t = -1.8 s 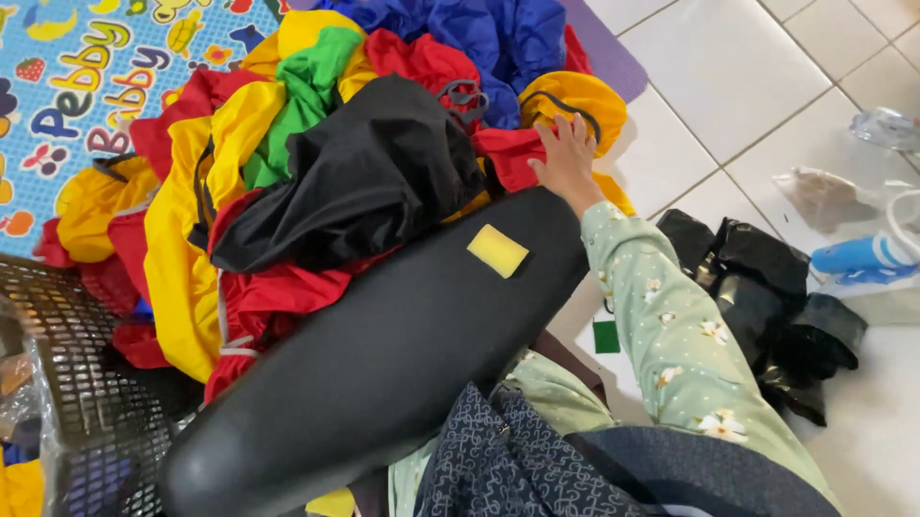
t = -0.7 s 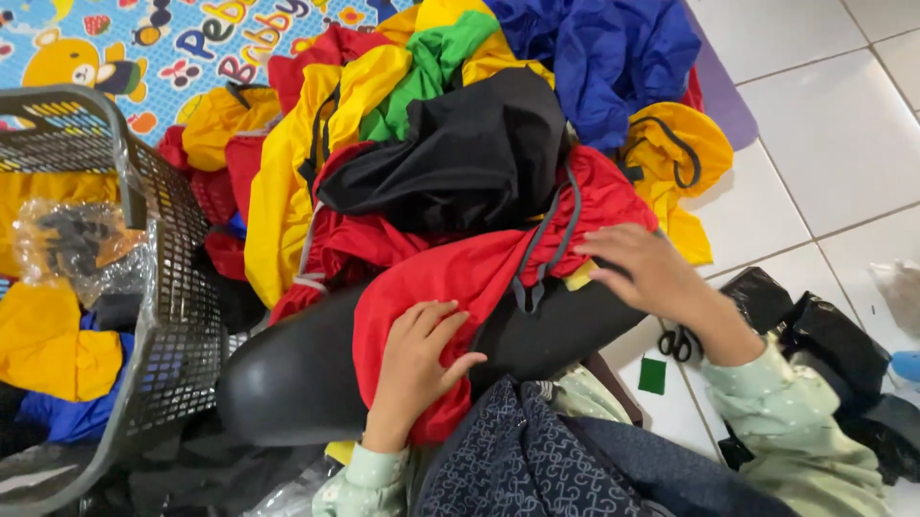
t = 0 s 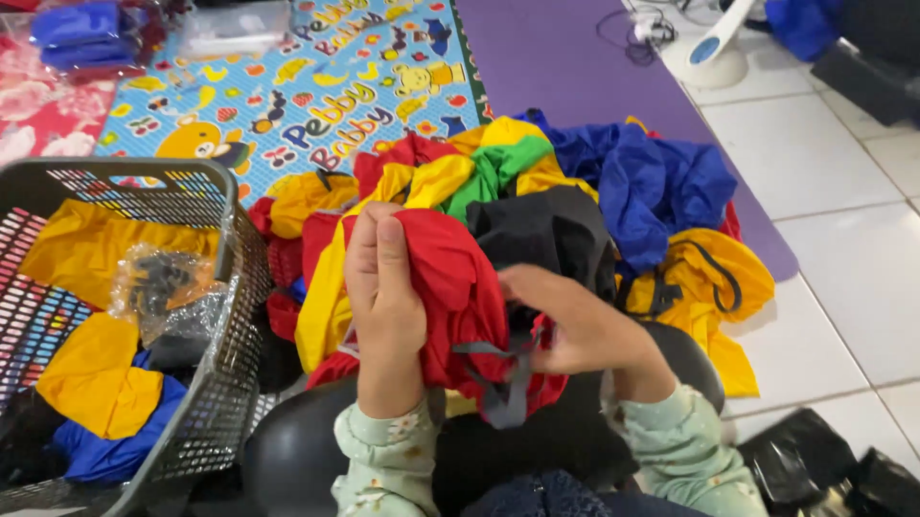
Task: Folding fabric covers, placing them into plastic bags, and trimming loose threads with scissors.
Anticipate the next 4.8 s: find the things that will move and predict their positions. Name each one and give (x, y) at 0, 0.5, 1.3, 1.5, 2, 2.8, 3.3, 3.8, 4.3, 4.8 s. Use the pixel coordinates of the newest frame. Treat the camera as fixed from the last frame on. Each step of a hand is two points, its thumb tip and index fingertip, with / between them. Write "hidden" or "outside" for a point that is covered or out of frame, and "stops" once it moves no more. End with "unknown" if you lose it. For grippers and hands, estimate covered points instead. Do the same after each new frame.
red fabric cover with grey trim: (457, 309) (416, 265) (475, 285) (486, 272) (481, 240) (515, 275) (473, 266) (447, 275) (448, 262) (466, 245)
black-handled scissors: (720, 461) (720, 461) (720, 461) (720, 461) (720, 461) (720, 461) (718, 468) (793, 382) (538, 266) (545, 257)
left hand: (377, 223)/(414, 236) (518, 303)/(509, 236) (483, 253)/(470, 267) (522, 287)/(498, 228) (498, 249)/(509, 242) (469, 237)/(470, 231) (505, 250)/(512, 238) (526, 262)/(524, 243) (487, 237)/(481, 235) (494, 219)/(491, 216)
right hand: (513, 346)/(491, 306) (512, 266)/(497, 256) (508, 265)/(507, 257) (513, 254)/(517, 251) (526, 249)/(519, 256) (727, 333)/(727, 336) (718, 479)/(726, 480) (781, 387)/(776, 376) (524, 289)/(538, 249) (533, 267)/(549, 236)

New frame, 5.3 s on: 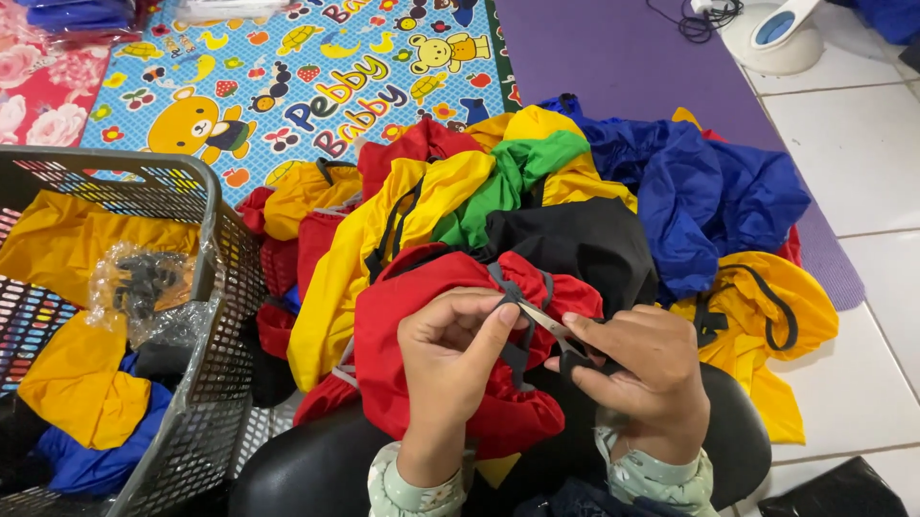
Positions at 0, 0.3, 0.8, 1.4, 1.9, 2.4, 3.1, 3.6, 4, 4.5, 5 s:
red fabric cover with grey trim: (467, 342) (467, 343) (464, 345) (473, 345) (470, 345) (484, 346) (493, 360) (491, 365) (463, 378) (452, 347) (491, 342)
black-handled scissors: (563, 336) (562, 334) (559, 337) (563, 339) (565, 337) (581, 333) (567, 311) (574, 335) (505, 327) (605, 306) (666, 331)
left hand: (516, 308)/(515, 300) (513, 306)/(509, 299) (518, 313)/(512, 306) (522, 316)/(517, 308) (536, 320)/(531, 311) (526, 316)/(520, 315) (502, 326)/(507, 325) (499, 353)/(509, 345) (511, 390)/(548, 391) (335, 297)/(355, 281) (538, 342)/(510, 256)
right hand: (556, 358)/(568, 321) (566, 355)/(570, 319) (558, 351)/(566, 321) (563, 352)/(565, 325) (574, 362)/(571, 328) (555, 356)/(584, 322) (554, 361)/(520, 308) (580, 361)/(529, 334) (538, 340)/(481, 336) (559, 335)/(579, 305) (592, 326)/(636, 315)

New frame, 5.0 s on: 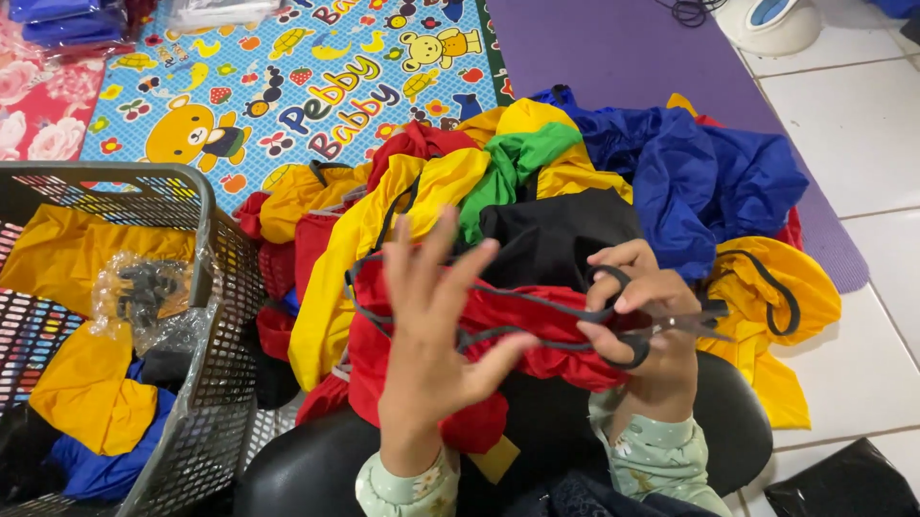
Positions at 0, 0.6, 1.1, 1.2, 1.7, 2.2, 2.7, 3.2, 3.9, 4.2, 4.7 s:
red fabric cover with grey trim: (482, 337) (504, 323) (516, 319) (510, 319) (535, 319) (528, 295) (549, 308) (553, 303) (544, 322) (541, 318) (533, 313)
black-handled scissors: (654, 322) (774, 292) (744, 253) (730, 257) (652, 291) (766, 290) (756, 260) (745, 253) (663, 238) (671, 269) (638, 303)
left hand: (528, 336)/(495, 251) (365, 333)/(373, 343) (340, 278)/(341, 307) (362, 275)/(350, 284) (511, 331)/(510, 312) (393, 326)/(399, 338) (487, 351)/(511, 317) (598, 361)/(582, 323) (510, 299)/(520, 295) (499, 292)/(509, 272) (499, 288)/(519, 274)
right hand: (582, 319)/(624, 307) (694, 267)/(758, 268) (688, 258)/(719, 241) (664, 262)/(702, 249) (590, 289)/(637, 269) (701, 313)/(725, 288) (722, 291)/(722, 261) (692, 274)/(712, 253) (628, 244)/(656, 222) (607, 272)/(658, 250) (579, 305)/(618, 280)

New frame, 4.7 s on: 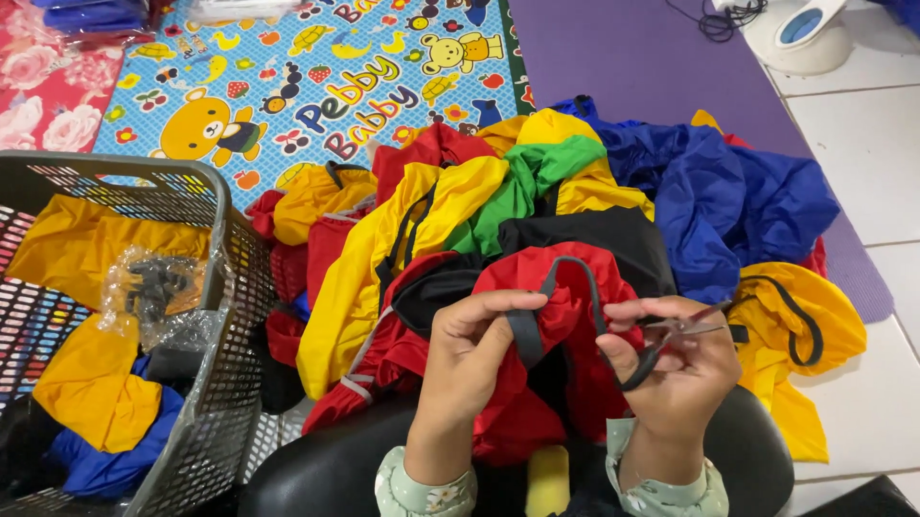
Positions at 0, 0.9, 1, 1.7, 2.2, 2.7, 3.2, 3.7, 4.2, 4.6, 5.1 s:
red fabric cover with grey trim: (553, 337) (538, 336) (539, 337) (530, 356) (508, 347) (497, 346) (506, 340) (515, 346) (508, 347) (487, 344) (455, 341)
black-handled scissors: (664, 333) (626, 323) (616, 323) (657, 343) (712, 321) (650, 340) (704, 312) (782, 299) (797, 311) (626, 357) (665, 339)
left hand: (519, 310)/(541, 297) (503, 325)/(523, 299) (491, 325)/(510, 302) (563, 356)/(539, 282) (392, 312)/(380, 340) (480, 310)/(451, 249) (414, 322)/(417, 330) (380, 313)/(385, 324) (335, 313)/(339, 318) (580, 362)/(561, 301) (509, 329)/(492, 325)
right hand: (602, 332)/(643, 307) (570, 320)/(614, 293) (577, 315)/(602, 292) (598, 339)/(628, 320) (651, 326)/(692, 296) (596, 339)/(623, 317) (640, 312)/(684, 287) (700, 289)/(764, 283) (726, 285)/(784, 292) (580, 340)/(626, 329) (581, 342)/(644, 311)

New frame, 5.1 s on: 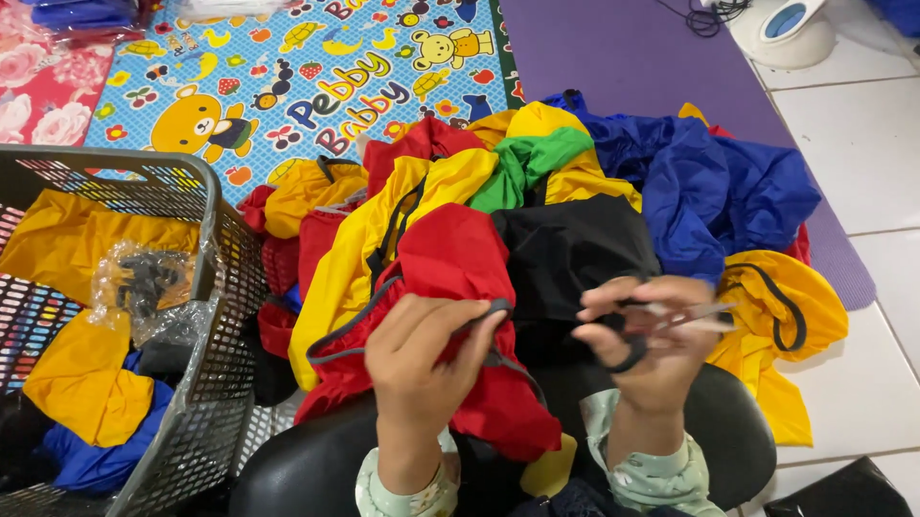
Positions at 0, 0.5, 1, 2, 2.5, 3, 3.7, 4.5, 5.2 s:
red fabric cover with grey trim: (453, 323) (490, 327) (506, 340) (477, 338) (505, 337) (497, 331) stops
black-handled scissors: (658, 322) (631, 306) (631, 283) (648, 308) (604, 371) (581, 350) (577, 343) (579, 339) (565, 337)
left hand: (506, 312)/(489, 307) (431, 293)/(419, 307) (451, 285)/(440, 283) (522, 319)/(520, 312) (531, 327)/(541, 291) (509, 319)/(477, 254) (511, 318)/(460, 246) (512, 318)/(471, 250) (513, 317)/(495, 265)
right hand: (577, 327)/(637, 295) (580, 320)/(611, 285) (581, 320)/(596, 285) (579, 328)/(634, 285) (558, 411)/(607, 337) (574, 356)/(585, 331) (592, 342)/(586, 323) (559, 341)/(582, 317) (537, 350)/(572, 319)

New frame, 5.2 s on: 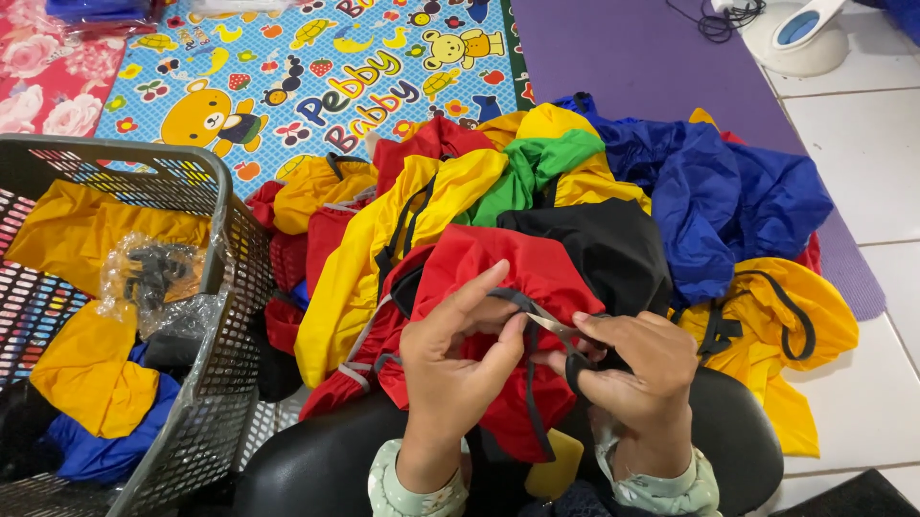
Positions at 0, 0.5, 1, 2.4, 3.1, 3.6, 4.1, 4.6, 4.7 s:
black-handled scissors: (572, 339) (570, 330) (571, 327) (579, 334) (573, 335) (575, 332) (586, 324) (568, 333) (568, 332)
right hand: (544, 351)/(580, 321) (546, 340)/(579, 315) (590, 325)/(579, 312) (591, 328)/(583, 317) (546, 349)/(586, 318) (548, 341)/(582, 318) (547, 335)/(589, 310) (546, 344)/(578, 315) (543, 347)/(577, 316)

